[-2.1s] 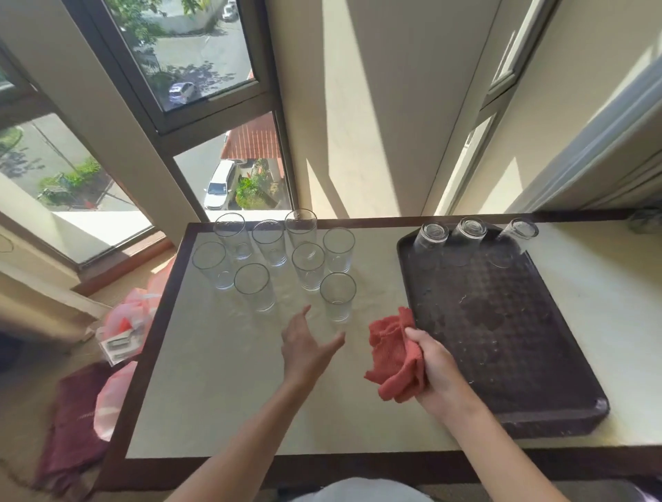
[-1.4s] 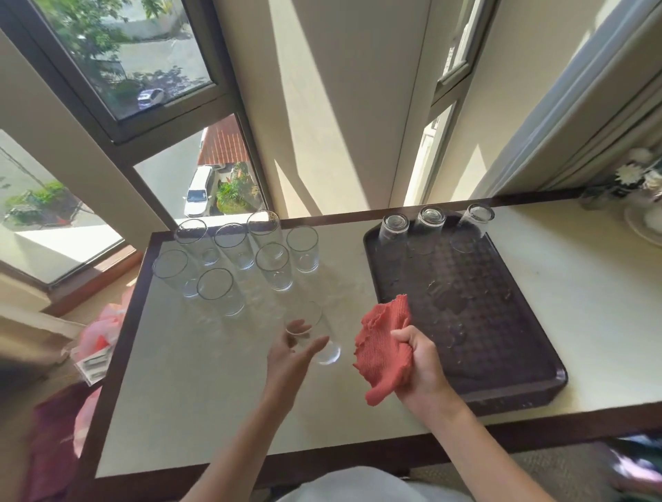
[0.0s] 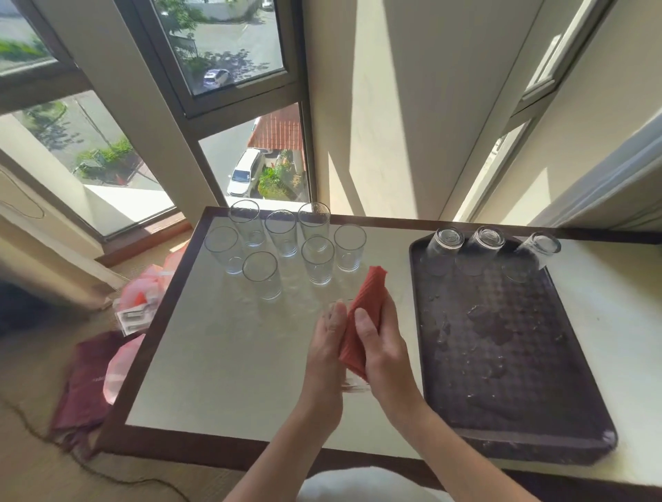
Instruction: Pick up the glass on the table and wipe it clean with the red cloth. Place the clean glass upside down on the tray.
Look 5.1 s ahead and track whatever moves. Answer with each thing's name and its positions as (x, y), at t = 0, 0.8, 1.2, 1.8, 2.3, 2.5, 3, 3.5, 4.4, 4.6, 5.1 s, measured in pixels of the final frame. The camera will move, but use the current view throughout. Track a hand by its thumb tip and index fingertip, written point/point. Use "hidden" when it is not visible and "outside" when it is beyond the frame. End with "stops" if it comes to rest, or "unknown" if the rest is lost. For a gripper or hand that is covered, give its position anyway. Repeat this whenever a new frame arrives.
red cloth: (362, 319) (367, 328) (362, 335) (360, 374) (367, 371) (390, 334) (374, 338) (349, 365) (350, 376) stops
clear drinking glass: (351, 357) (349, 340) (344, 344) (339, 314) (353, 329) (352, 333) (351, 332) (303, 383) (450, 324) (461, 296) (454, 293)
left hand: (350, 301)/(364, 311) (362, 299)/(364, 301) (361, 310)/(369, 309) (367, 318)/(325, 290) (380, 329)/(352, 286) (376, 363)/(366, 309) (371, 353)/(361, 300) (329, 399)/(316, 357) (373, 389)/(350, 349) (366, 396)/(344, 354) (363, 398)/(343, 358)
right hand: (356, 313)/(367, 281) (369, 294)/(345, 292) (367, 290)/(341, 299) (373, 302)/(335, 318) (376, 313)/(337, 316) (399, 306)/(365, 306) (366, 325)/(352, 313) (343, 361)/(350, 340) (449, 323)/(461, 307) (457, 298)/(462, 276) (441, 306)/(473, 271)

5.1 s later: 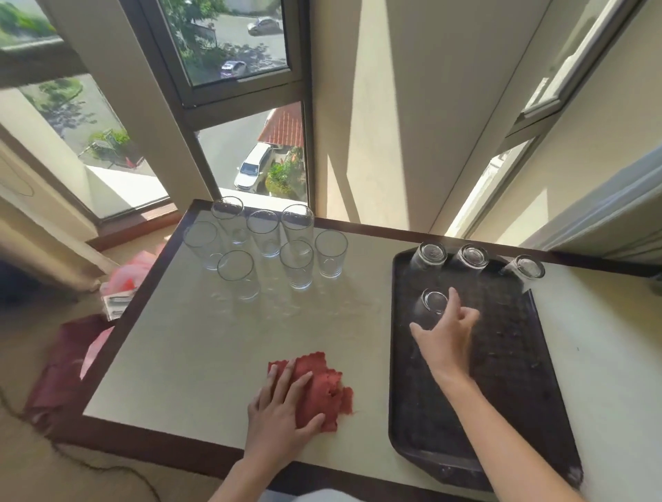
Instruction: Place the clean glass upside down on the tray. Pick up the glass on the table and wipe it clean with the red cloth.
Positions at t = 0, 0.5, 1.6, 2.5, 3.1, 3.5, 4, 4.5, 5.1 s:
red cloth: (313, 391) (302, 393) (316, 388) (330, 329) (333, 315) (321, 322) (315, 313) (320, 342) (343, 367)
clear drinking glass: (239, 274) (239, 274) (236, 282) (308, 345) (313, 350) (302, 340) (295, 342) (299, 365) (329, 382)
left hand: (324, 413)/(310, 368) (239, 355)/(240, 344) (253, 290)/(229, 278) (329, 312)/(317, 315) (315, 302)/(341, 313) (300, 300)/(304, 291) (303, 299)/(313, 301) (316, 313)/(333, 326) (335, 319)/(353, 349)
right hand: (414, 323)/(449, 290) (275, 409)/(300, 363) (324, 372)/(310, 372) (321, 333)/(335, 294) (327, 310)/(325, 285) (312, 308)/(340, 278) (312, 307)/(326, 275) (310, 345)/(337, 304) (361, 338)/(370, 310)

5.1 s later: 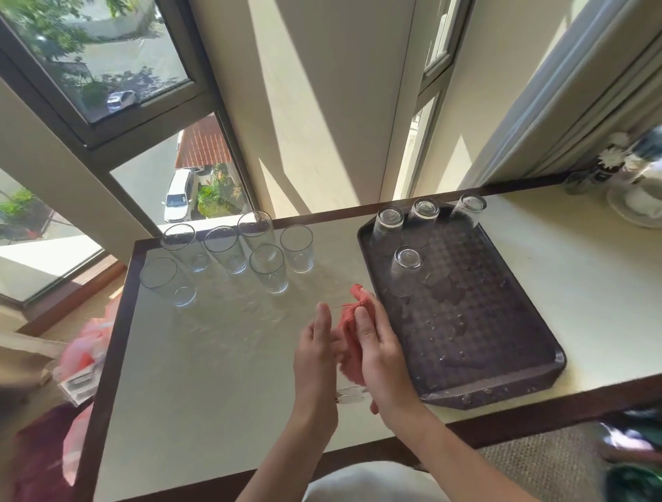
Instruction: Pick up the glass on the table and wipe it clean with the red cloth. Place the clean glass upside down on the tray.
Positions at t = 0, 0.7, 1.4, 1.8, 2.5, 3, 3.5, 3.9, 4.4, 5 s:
red cloth: (353, 340) (351, 326) (356, 336) (366, 325) (380, 344) (339, 355) (334, 377) (320, 364) stops
clear drinking glass: (343, 359) (346, 353) (341, 331) (354, 318) (336, 355) (325, 352) (302, 366) (394, 331) (455, 310) (452, 258)
left hand: (330, 300)/(354, 323) (332, 302)/(354, 307) (368, 309)/(330, 287) (393, 323)/(342, 286) (357, 383)/(343, 326) (356, 381)/(334, 319) (338, 371)/(305, 323) (423, 357)/(395, 306) (380, 347)/(352, 314) (366, 352)/(339, 321)
right hand: (360, 307)/(357, 281) (359, 317)/(358, 283) (365, 286)/(324, 308) (388, 284)/(330, 301) (389, 317)/(357, 308) (335, 328)/(321, 297) (332, 344)/(325, 354) (416, 321)/(391, 335) (454, 303)/(472, 291) (444, 270)/(459, 238)

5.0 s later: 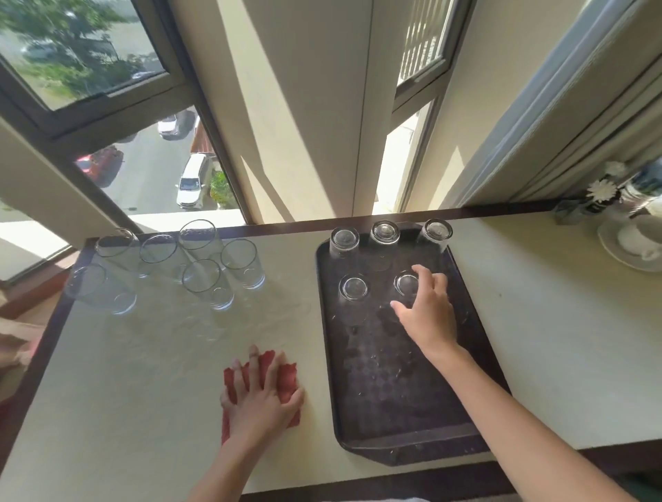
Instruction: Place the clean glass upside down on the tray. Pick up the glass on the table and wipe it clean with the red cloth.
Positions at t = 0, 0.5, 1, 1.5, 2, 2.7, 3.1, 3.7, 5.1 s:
red cloth: (262, 391) (273, 392) (292, 384) (257, 401) (232, 414) (237, 374) (242, 361) (265, 337) (274, 348)
clear drinking glass: (100, 290) (100, 290) (100, 290) (97, 289) (84, 330) (162, 404) (192, 386) (224, 377) (224, 367)
left hand: (300, 385)/(278, 347) (254, 391)/(247, 360) (96, 414)/(91, 392) (116, 298)/(85, 284) (103, 327)/(87, 317) (165, 373)/(201, 350) (181, 334)/(223, 339) (214, 329)/(252, 324) (216, 319)/(255, 325)
right hand: (392, 304)/(414, 270) (274, 398)/(278, 388) (235, 412)/(252, 385) (226, 386)/(217, 386) (201, 400)/(184, 389) (157, 402)/(187, 328) (179, 370)/(215, 312) (223, 338)/(244, 291) (232, 354)/(257, 303)

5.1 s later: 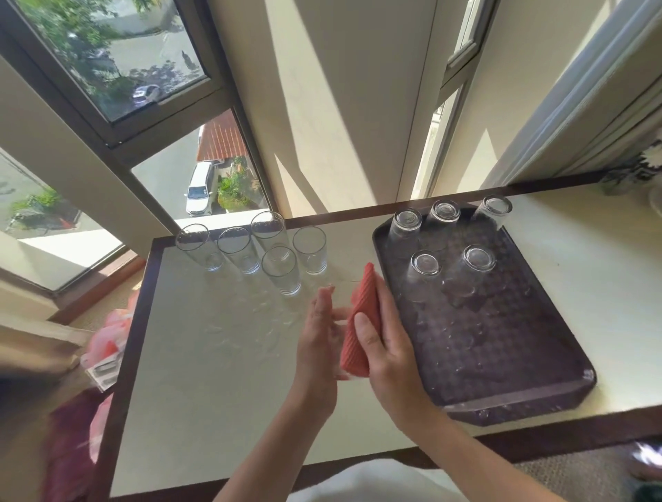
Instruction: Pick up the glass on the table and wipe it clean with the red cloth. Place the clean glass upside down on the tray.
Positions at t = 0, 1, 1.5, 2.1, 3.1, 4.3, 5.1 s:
red cloth: (361, 322) (361, 373) (370, 376) (377, 352) (349, 386) (363, 375) (363, 377)
clear drinking glass: (343, 331) (335, 330) (337, 319) (340, 356) (321, 354) (524, 277) (519, 260)
left hand: (337, 287)/(361, 294) (350, 330)/(327, 295) (369, 332)/(327, 289) (368, 388)/(348, 339) (348, 386)/(334, 334) (368, 369)/(346, 338) (352, 364)/(339, 337)
right hand: (355, 317)/(364, 273) (371, 311)/(333, 326) (384, 337)/(331, 330) (372, 361)/(347, 327) (343, 339)/(339, 362) (513, 279)/(533, 255) (406, 345)/(412, 325)

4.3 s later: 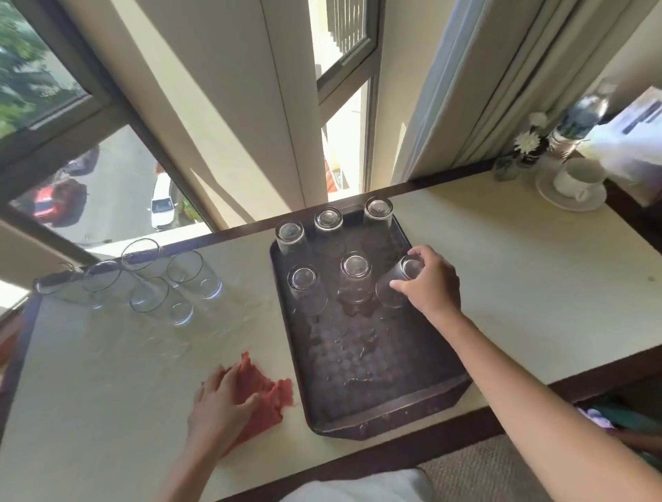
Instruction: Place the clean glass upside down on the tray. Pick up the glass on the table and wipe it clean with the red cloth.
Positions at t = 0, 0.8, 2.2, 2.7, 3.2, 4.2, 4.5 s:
red cloth: (254, 401) (250, 405) (228, 405) (152, 431) (81, 405) (127, 367) (89, 404)
clear drinking glass: (401, 279) (398, 262) stops
clear drinking glass: (70, 287) (70, 287) (59, 303) (91, 425) (128, 406) (128, 407) (93, 419)
left hand: (257, 395)/(238, 363) (236, 394)/(228, 364) (77, 303)/(58, 293) (89, 413)/(89, 382) (129, 369)/(153, 342) (106, 371)/(156, 350) (61, 369)/(147, 356)
right hand: (389, 284)/(407, 257) (274, 371)/(282, 347) (214, 397)/(228, 376) (153, 411)/(152, 387) (73, 416)/(74, 357) (124, 361)/(119, 319) (84, 409)/(89, 344)

